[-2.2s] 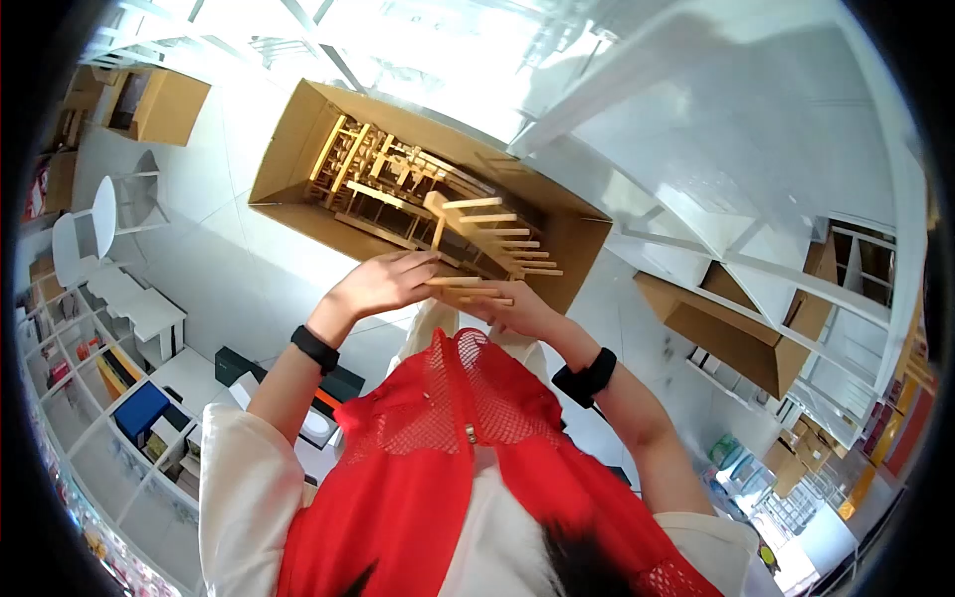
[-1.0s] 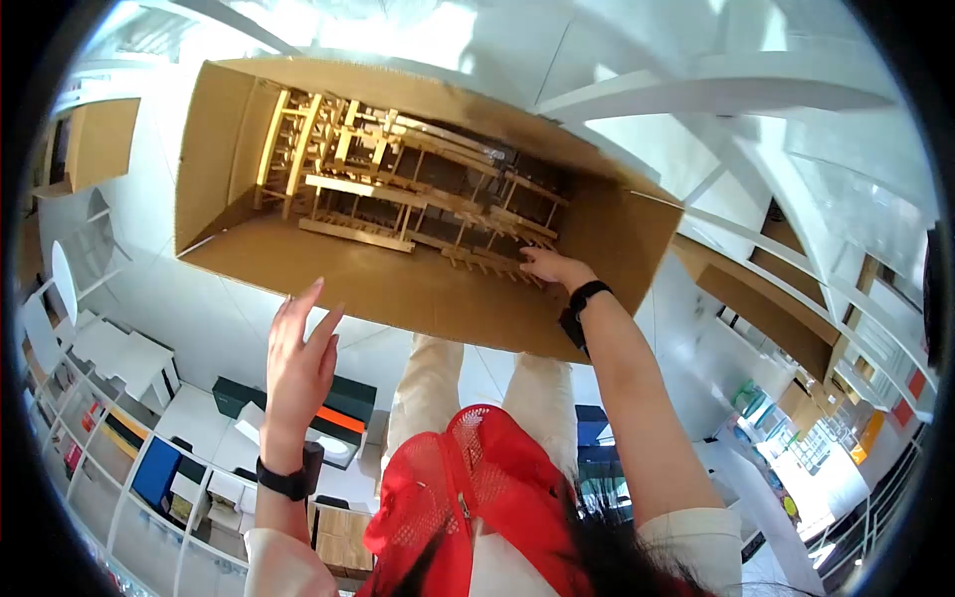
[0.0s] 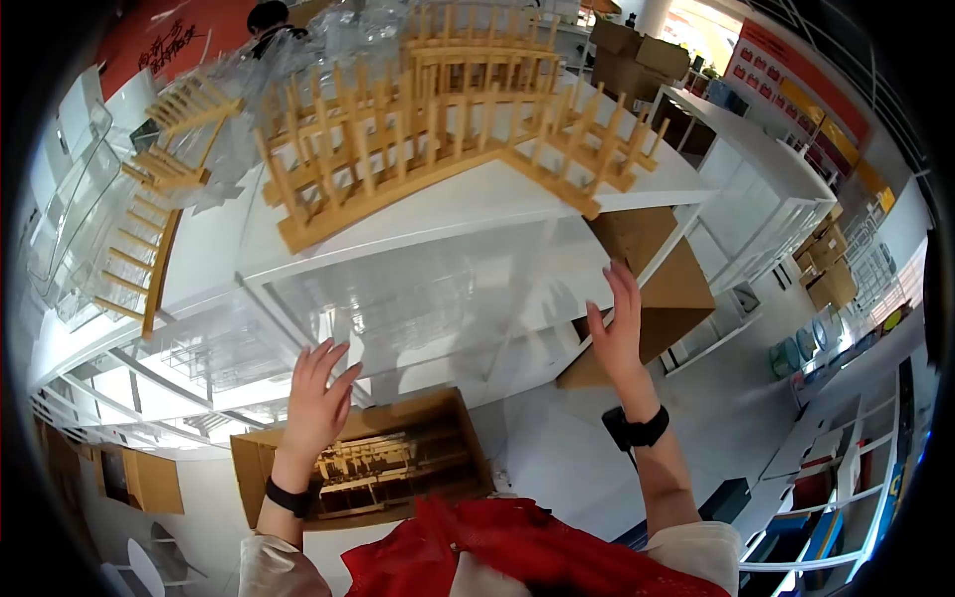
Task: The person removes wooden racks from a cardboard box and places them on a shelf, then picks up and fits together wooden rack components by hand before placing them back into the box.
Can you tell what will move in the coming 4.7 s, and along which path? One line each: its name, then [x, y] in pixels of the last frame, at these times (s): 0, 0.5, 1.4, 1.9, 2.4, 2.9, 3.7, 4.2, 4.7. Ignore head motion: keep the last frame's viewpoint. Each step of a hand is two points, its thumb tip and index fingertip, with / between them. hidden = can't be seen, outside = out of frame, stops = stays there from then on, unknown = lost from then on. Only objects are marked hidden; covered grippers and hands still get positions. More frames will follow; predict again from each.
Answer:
wooden peg rack: [555, 158] [569, 157] [502, 271] [371, 448] [373, 479] [408, 462] [437, 471] stops
left hand: [344, 391]/[356, 368] [444, 408]/[457, 389] [399, 420]/[348, 371] [369, 503]/[367, 493] [370, 496]/[378, 498] [401, 470]/[406, 476] [379, 502]/[378, 499] [371, 475]/[369, 472] [301, 516]/[301, 510]
right hand: [591, 305]/[607, 272] [577, 210]/[587, 186] [657, 272]/[603, 233] [401, 384]/[394, 391] [398, 496]/[372, 460] [419, 483]/[399, 457] [444, 481]/[433, 470] [437, 471]/[438, 463] [459, 428]/[450, 406]

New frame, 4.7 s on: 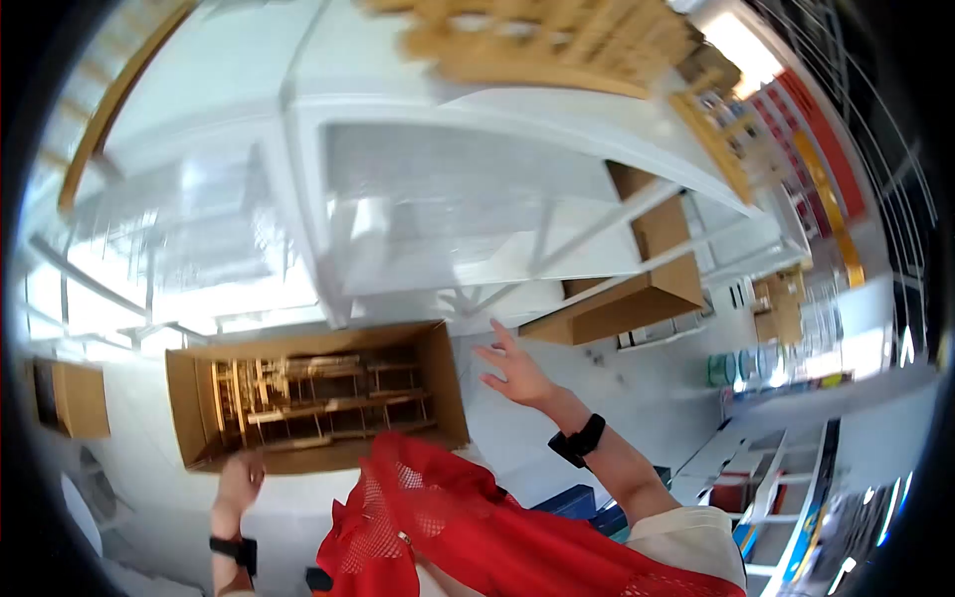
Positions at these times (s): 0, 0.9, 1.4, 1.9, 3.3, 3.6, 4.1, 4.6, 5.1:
wooden peg rack: [716, 140] [758, 158] [734, 343] [452, 402] [341, 418] stops
left hand: [262, 473]/[260, 465] [555, 375]/[561, 347] [695, 427]/[683, 347] [436, 430]/[435, 424] [267, 444]/[265, 432] [275, 443]/[273, 429] [320, 410]/[318, 393] [311, 418]/[312, 408] [305, 417]/[304, 403]
right hand: [482, 378]/[475, 350] [760, 207]/[768, 191] [775, 312]/[776, 306] [485, 435]/[456, 364] [360, 440]/[344, 404] [362, 440]/[344, 406] [364, 440]/[343, 404] [355, 425]/[339, 403] [355, 420]/[342, 400]

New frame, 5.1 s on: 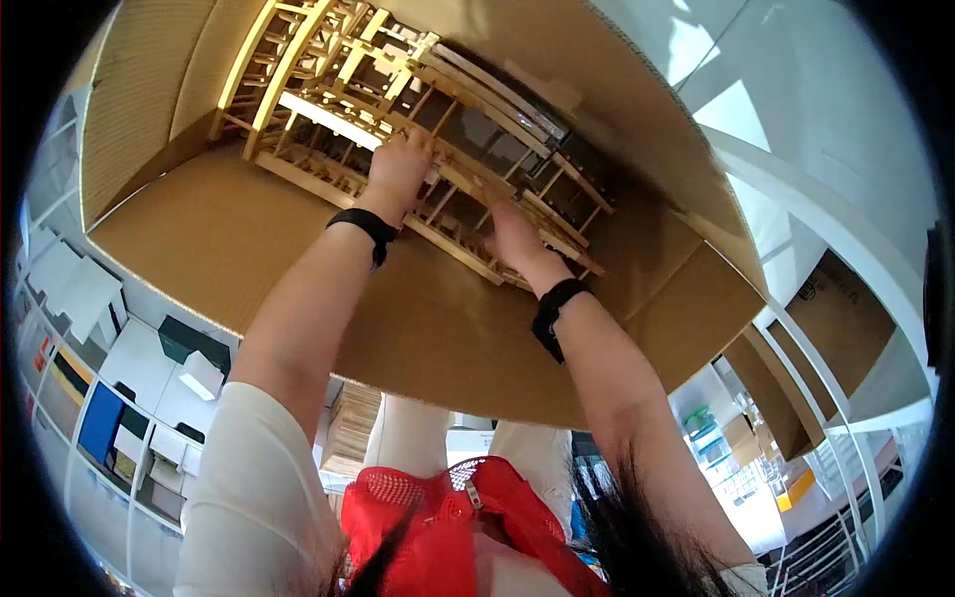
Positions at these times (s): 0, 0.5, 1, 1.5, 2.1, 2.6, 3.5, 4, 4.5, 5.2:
wooden peg rack: [477, 216] [474, 269] [474, 269] hidden hidden hidden hidden hidden hidden hidden
wooden peg rack: hidden hidden hidden hidden hidden hidden outside outside [191, 188] [395, 81]
left hand: [402, 172]/[419, 143] [327, 399]/[325, 288] unknown
right hand: [488, 242]/[492, 190] [615, 448]/[658, 373] unknown

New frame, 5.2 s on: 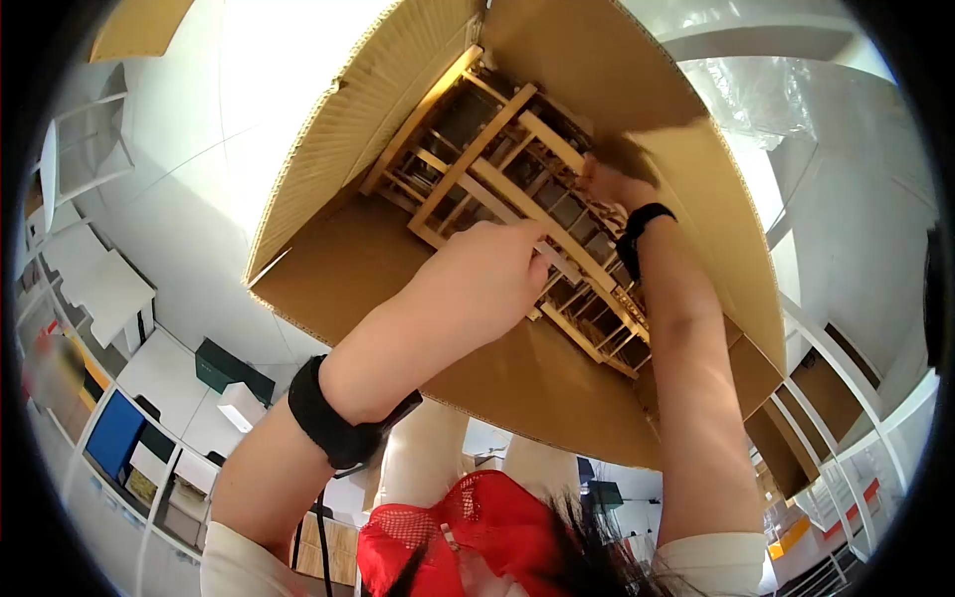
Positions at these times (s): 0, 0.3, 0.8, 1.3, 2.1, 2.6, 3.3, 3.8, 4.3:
wooden peg rack: [567, 194] [577, 186] [562, 183] [569, 193] [582, 218] [626, 281] stops
left hand: [539, 260]/[532, 241] [567, 254]/[562, 234] [596, 293]/[588, 273] [585, 278]/[579, 264] [585, 273]/[575, 242] [643, 577]/[645, 560] unknown
right hand: [581, 180]/[587, 165] [607, 172]/[609, 158] [578, 160]/[587, 149] [575, 175]/[583, 170] [565, 246]/[593, 205] [705, 461]/[721, 430] unknown

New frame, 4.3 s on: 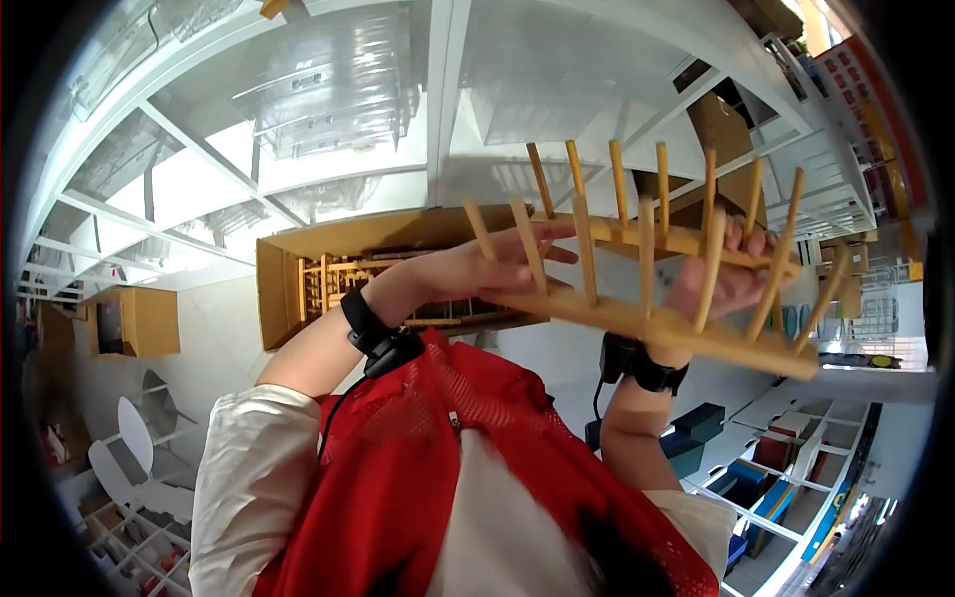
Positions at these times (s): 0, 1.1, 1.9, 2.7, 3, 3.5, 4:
wooden peg rack: [657, 272] [473, 254] [469, 270] [455, 261] [455, 261] hidden hidden
left hand: [538, 274]/[576, 231] [442, 293]/[426, 263] [435, 332]/[428, 316] [426, 307]/[403, 291] [370, 230]/[339, 200] outside [305, 2]/outside
right hand: [793, 290]/[771, 240] [474, 287]/[466, 286] [468, 289]/[476, 288] [486, 282]/[487, 283] [503, 235]/[500, 227] [481, 21]/outside outside

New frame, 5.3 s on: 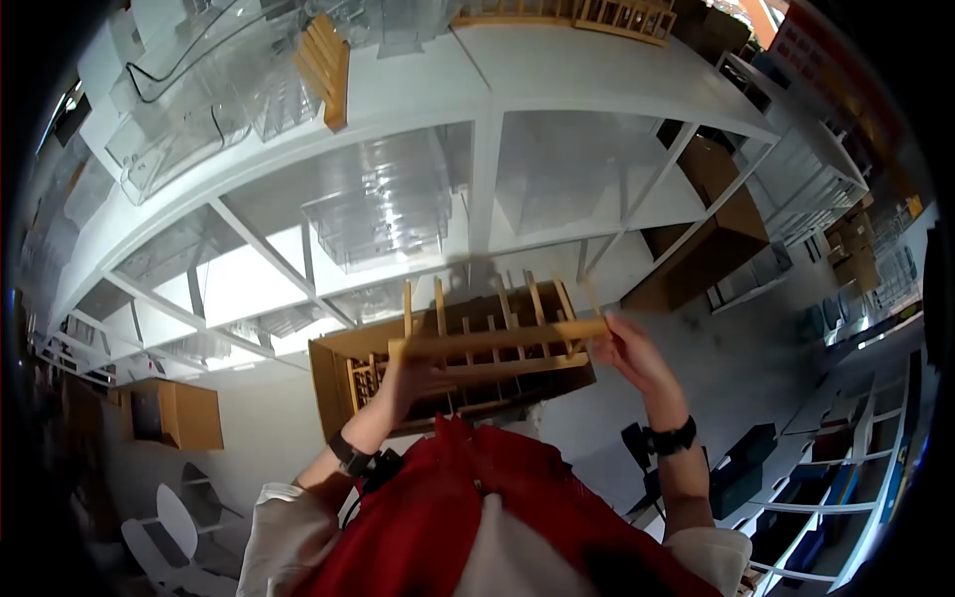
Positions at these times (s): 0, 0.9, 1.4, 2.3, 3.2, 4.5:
wooden peg rack with loose crossbar: [495, 337] [473, 350] [482, 357] [453, 416] [423, 423] [423, 408]
left hand: [438, 347]/[446, 337] [474, 360]/[480, 357] [464, 351]/[458, 337] [418, 386]/[424, 367] [399, 381]/[400, 366] [397, 366]/[395, 355]
right hand: [614, 312]/[605, 329] [499, 357]/[491, 329] [488, 327]/[483, 301] [449, 349]/[442, 348] [418, 366]/[423, 353] [423, 334]/[415, 346]

